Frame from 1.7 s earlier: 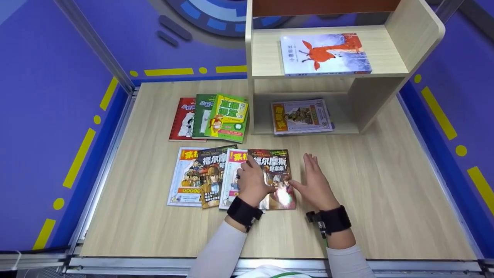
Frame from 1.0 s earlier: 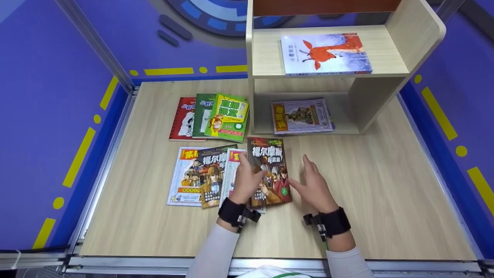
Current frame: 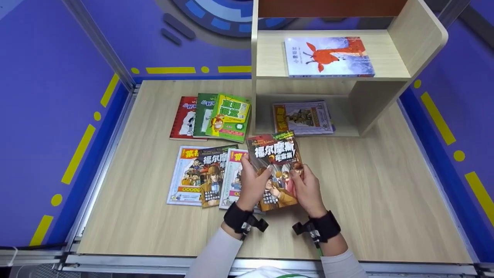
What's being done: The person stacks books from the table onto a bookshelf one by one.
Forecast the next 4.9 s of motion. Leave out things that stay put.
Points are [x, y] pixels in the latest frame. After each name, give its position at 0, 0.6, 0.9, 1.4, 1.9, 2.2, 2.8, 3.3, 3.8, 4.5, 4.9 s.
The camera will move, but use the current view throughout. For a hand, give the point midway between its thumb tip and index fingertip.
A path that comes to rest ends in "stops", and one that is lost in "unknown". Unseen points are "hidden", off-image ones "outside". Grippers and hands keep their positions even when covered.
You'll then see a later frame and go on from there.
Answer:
reddish-brown Sherlock Holmes book: [276, 170] [283, 188] [279, 194] [279, 184] [285, 167] [286, 166] [290, 154] [293, 147] [299, 140] [305, 116] [310, 108]
left hand: [266, 162] [262, 160] [268, 173] [263, 168] [262, 162] [263, 164] [263, 154] [267, 152] [275, 148] [286, 128] [290, 118]
right hand: [294, 175] [298, 181] [293, 187] [308, 166] [314, 168] [315, 170] [324, 159] [322, 158] [329, 150] [334, 124] [337, 118]

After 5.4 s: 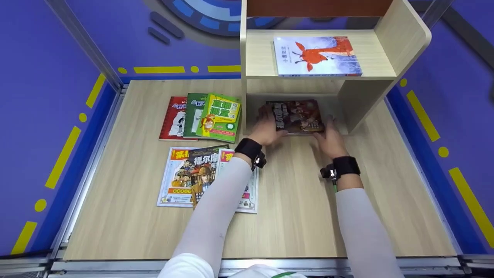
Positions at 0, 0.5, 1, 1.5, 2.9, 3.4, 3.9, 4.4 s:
white comic book with pink title banner: [249, 187] [249, 187] [249, 187] [249, 187] [242, 179] [250, 175] [262, 176] [269, 173]
left hand: [280, 121] [284, 150] [258, 165] [241, 162] [234, 171] [237, 166] [249, 166] [255, 167]
right hand: [325, 127] [306, 144] [294, 165] [285, 162] [272, 170] [279, 167] [278, 171] [285, 170]

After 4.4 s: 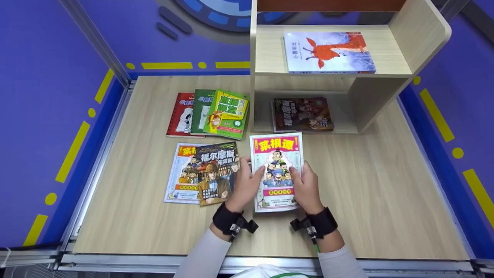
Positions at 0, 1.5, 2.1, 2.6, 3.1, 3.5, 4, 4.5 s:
white comic book with pink title banner: [277, 172] [277, 196] [275, 173] [281, 170] [282, 170] [283, 162] [290, 155] [293, 150]
left hand: [263, 165] [271, 169] [259, 154] [258, 160] [258, 162] [261, 157] [263, 162] [268, 159]
right hand: [293, 168] [283, 182] [305, 165] [305, 166] [307, 165] [314, 166] [317, 168] [322, 164]

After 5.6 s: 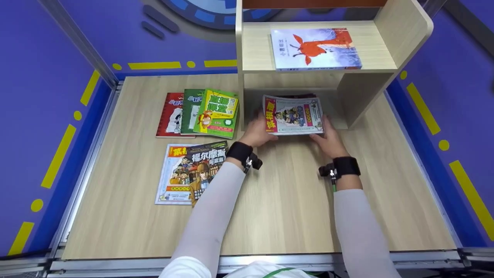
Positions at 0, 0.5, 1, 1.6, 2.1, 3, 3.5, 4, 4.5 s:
left hand: [275, 130] [280, 124] [273, 118] [273, 139] [254, 157] [242, 165] [217, 173] [207, 180] [205, 172]
right hand: [320, 126] [319, 117] [323, 119] [306, 137] [291, 159] [276, 165] [248, 167] [237, 171] [244, 167]

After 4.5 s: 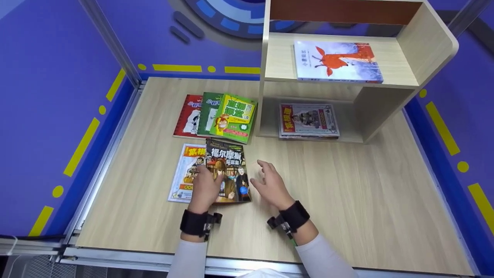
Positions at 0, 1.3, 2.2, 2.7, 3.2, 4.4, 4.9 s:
black and gold Sherlock Holmes book: [228, 171] [258, 168] [267, 193] [268, 196] [271, 187] [277, 170] [280, 157]
left hand: [219, 174] [247, 170] [253, 161] [260, 173] [257, 167] [254, 161] [254, 158]
right hand: [257, 172] [276, 171] [280, 181] [278, 182] [295, 171] [305, 169] [313, 165]

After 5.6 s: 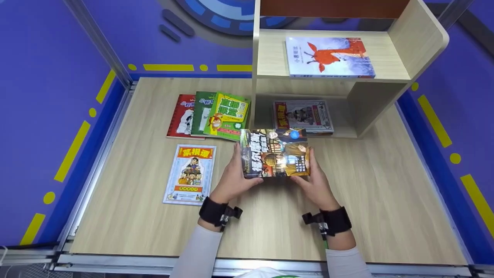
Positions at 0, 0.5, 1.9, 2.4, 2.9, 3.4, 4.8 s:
black and gold Sherlock Holmes book: [275, 153] [281, 153] [306, 120] [305, 114] stops
left hand: [252, 162] [259, 162] [287, 131] [289, 128] [289, 129] [275, 152] [217, 170]
right hand: [305, 164] [310, 163] [331, 132] [330, 123] [328, 129] [306, 149] [265, 176]

